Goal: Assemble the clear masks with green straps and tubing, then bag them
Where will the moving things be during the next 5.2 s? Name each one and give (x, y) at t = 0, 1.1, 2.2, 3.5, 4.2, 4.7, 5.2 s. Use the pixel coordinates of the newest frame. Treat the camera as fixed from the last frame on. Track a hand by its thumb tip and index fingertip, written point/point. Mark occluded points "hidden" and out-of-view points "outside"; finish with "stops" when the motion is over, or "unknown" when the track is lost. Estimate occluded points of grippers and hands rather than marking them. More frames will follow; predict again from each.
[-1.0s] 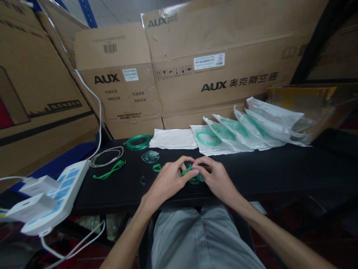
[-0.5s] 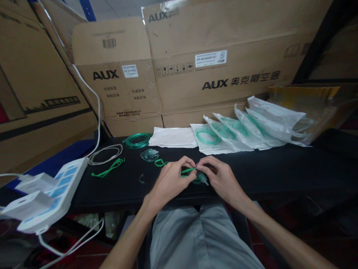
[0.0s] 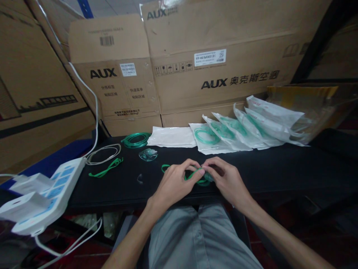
clear oxygen mask: (204, 178) (197, 175) (189, 167) (195, 161) (202, 156) (194, 162) (196, 163)
green elastic strap: (193, 176) (198, 169) (187, 160) (189, 170) (191, 175) (195, 184) (196, 185)
left hand: (203, 171)/(202, 169) (195, 173)/(198, 169) (190, 156)/(187, 156) (192, 168)/(190, 171) (166, 148)/(168, 150) (145, 141)/(142, 138) (138, 131)/(136, 131)
right hand: (204, 167)/(204, 171) (226, 163)/(226, 165) (190, 178)/(184, 155) (198, 153)/(193, 157) (191, 160)/(196, 155) (186, 170)/(189, 163) (187, 171)/(190, 165)

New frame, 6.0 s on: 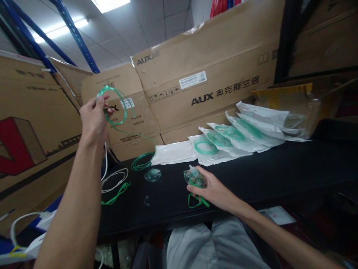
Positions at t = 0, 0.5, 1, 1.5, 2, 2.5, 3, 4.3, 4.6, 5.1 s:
clear oxygen mask: (194, 178) (219, 173) (237, 181) (204, 199) (214, 209) (211, 181) (202, 183) (208, 171) (205, 172) (205, 177)
green elastic strap: (198, 200) (218, 200) (247, 211) (216, 220) (223, 210) (227, 224) (233, 223) (215, 209) stops
coiled green tubing: (114, 107) (152, 106) (189, 192) (187, 190) (186, 194) (183, 193) (183, 197) (179, 200) stops
left hand: (100, 95)/(107, 97) (140, 92)/(148, 94) (197, 208)/(201, 195) (186, 222)/(191, 218) (163, 193)/(166, 190) (171, 185)/(176, 177) (185, 179)/(189, 177) (189, 180)/(195, 176) (188, 178)/(192, 180) (183, 175)/(188, 175)
right hand: (186, 187)/(191, 181) (209, 174)/(210, 174) (224, 190)/(227, 187) (208, 208)/(202, 206) (211, 214)/(204, 214) (209, 187)/(204, 184) (200, 192)/(199, 189) (199, 175)/(200, 171) (198, 175)/(203, 176) (195, 180)/(199, 183)

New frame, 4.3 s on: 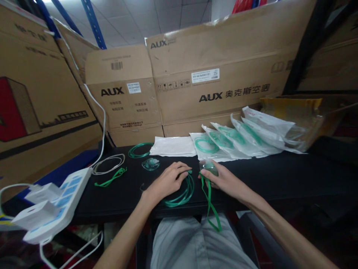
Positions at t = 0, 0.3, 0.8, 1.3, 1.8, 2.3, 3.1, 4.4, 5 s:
clear oxygen mask: (209, 167) (206, 168) (205, 172) (205, 174) (200, 172) (196, 172) (193, 173) (191, 169) (192, 170)
green elastic strap: (211, 203) (209, 203) (211, 204) (211, 204) (212, 208) (213, 204) (201, 201) (218, 202) (196, 200)
left hand: (188, 173)/(194, 170) (188, 171)/(191, 174) (184, 167)/(187, 169) (185, 169)/(189, 170) (183, 169)/(188, 171) (184, 169)/(187, 168) (181, 168)/(185, 168) (179, 168)/(184, 169) (179, 167)/(185, 166)
right hand: (200, 170)/(201, 167) (200, 169)/(202, 171) (196, 173)/(198, 177) (194, 176)/(196, 179) (191, 175)/(191, 176) (186, 166)/(190, 173) (184, 167)/(191, 175) (187, 172)/(184, 165) (182, 163)/(189, 173)

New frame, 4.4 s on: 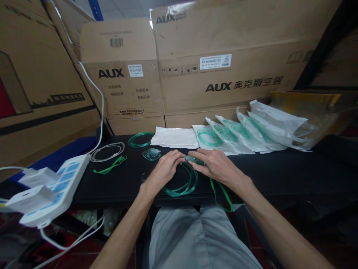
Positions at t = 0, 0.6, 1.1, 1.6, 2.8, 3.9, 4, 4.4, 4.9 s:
clear oxygen mask: (195, 161) (196, 162) (196, 160) (196, 160) (197, 160) (208, 152) (207, 152) (205, 155) (198, 154)
green elastic strap: (222, 194) (199, 192) (204, 195) (221, 192) (208, 196) (226, 180) (226, 181) (231, 185) (228, 181)
coiled green tubing: (181, 179) (183, 179) (183, 179) (184, 179) (186, 180) (189, 183) (188, 184) (190, 184) (196, 181)
left hand: (182, 159)/(187, 161) (182, 158)/(188, 157) (181, 158)/(186, 158) (181, 159)/(186, 158) (180, 158)/(188, 157) (197, 171)/(204, 154) (197, 171)/(200, 159) (198, 170)/(195, 164) (198, 165)/(189, 164)
right hand: (190, 164)/(187, 156) (187, 154)/(192, 165) (188, 156)/(189, 163) (191, 164)/(188, 155) (190, 161)/(192, 164) (203, 161)/(203, 151) (203, 160)/(203, 151) (202, 157)/(204, 153) (199, 149)/(199, 152)

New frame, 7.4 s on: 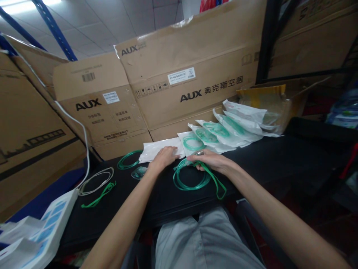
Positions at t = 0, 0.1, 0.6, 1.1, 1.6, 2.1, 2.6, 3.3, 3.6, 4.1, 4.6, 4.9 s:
clear oxygen mask: (195, 158) (196, 157) (201, 153) (228, 150) (233, 168) (218, 165) (210, 165) (196, 169) (195, 169) (186, 166) (185, 170) (184, 173)
green elastic strap: (216, 182) (216, 181) (224, 174) (258, 181) (258, 199) (233, 196) (208, 192) (203, 194) (195, 195) (197, 193) (193, 191) (191, 190)
coiled green tubing: (191, 174) (192, 174) (196, 173) (226, 170) (228, 188) (207, 185) (198, 174) (188, 183) (186, 181) (177, 173) (176, 176) (176, 178)
white packaging pouch: (161, 149) (162, 150) (167, 137) (176, 161) (174, 158) (174, 159) (169, 158) (162, 168) (163, 169) (167, 161) (168, 170) (169, 169)
left hand: (181, 155)/(178, 150) (181, 155)/(178, 151) (162, 141)/(164, 139) (167, 179)/(177, 175) (179, 176)/(183, 172) (182, 170)/(183, 169) (186, 167)/(189, 160) (190, 162)/(194, 159) (190, 166)/(191, 163) (196, 169)/(199, 170) (193, 210)/(189, 172) (186, 192)/(187, 171)
right hand: (186, 159)/(192, 162) (186, 159)/(192, 162) (193, 152)/(194, 155) (232, 143)/(229, 147) (229, 161)/(223, 162) (207, 160)/(207, 166) (196, 165)/(202, 156) (189, 172)/(187, 158) (189, 172)/(190, 158) (186, 169)/(185, 156) unknown

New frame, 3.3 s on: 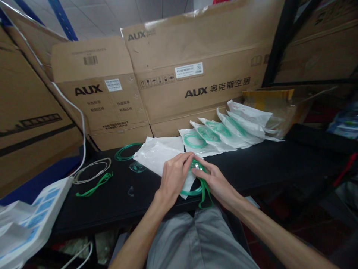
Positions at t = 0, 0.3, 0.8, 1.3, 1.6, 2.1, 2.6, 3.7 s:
clear oxygen mask: (197, 166) (196, 165) (187, 162) (186, 166) (186, 168) (186, 167) (181, 167) (181, 169)
green elastic strap: (204, 191) (195, 192) (196, 190) (194, 187) (192, 186) (193, 176) (189, 171) (189, 171)
coiled green tubing: (189, 179) (186, 177) (178, 168) (177, 171) (177, 173) (177, 170) (172, 169) (176, 173)
white packaging pouch: (163, 162) (164, 163) (170, 155) (170, 164) (171, 163) (169, 162) (166, 161) (166, 164)
left hand: (192, 158)/(195, 155) (191, 163)/(192, 159) (198, 165)/(200, 167) (191, 206)/(191, 168) (185, 188)/(188, 167) (192, 181)/(192, 168) (186, 172)/(188, 167) (181, 171)/(183, 165)

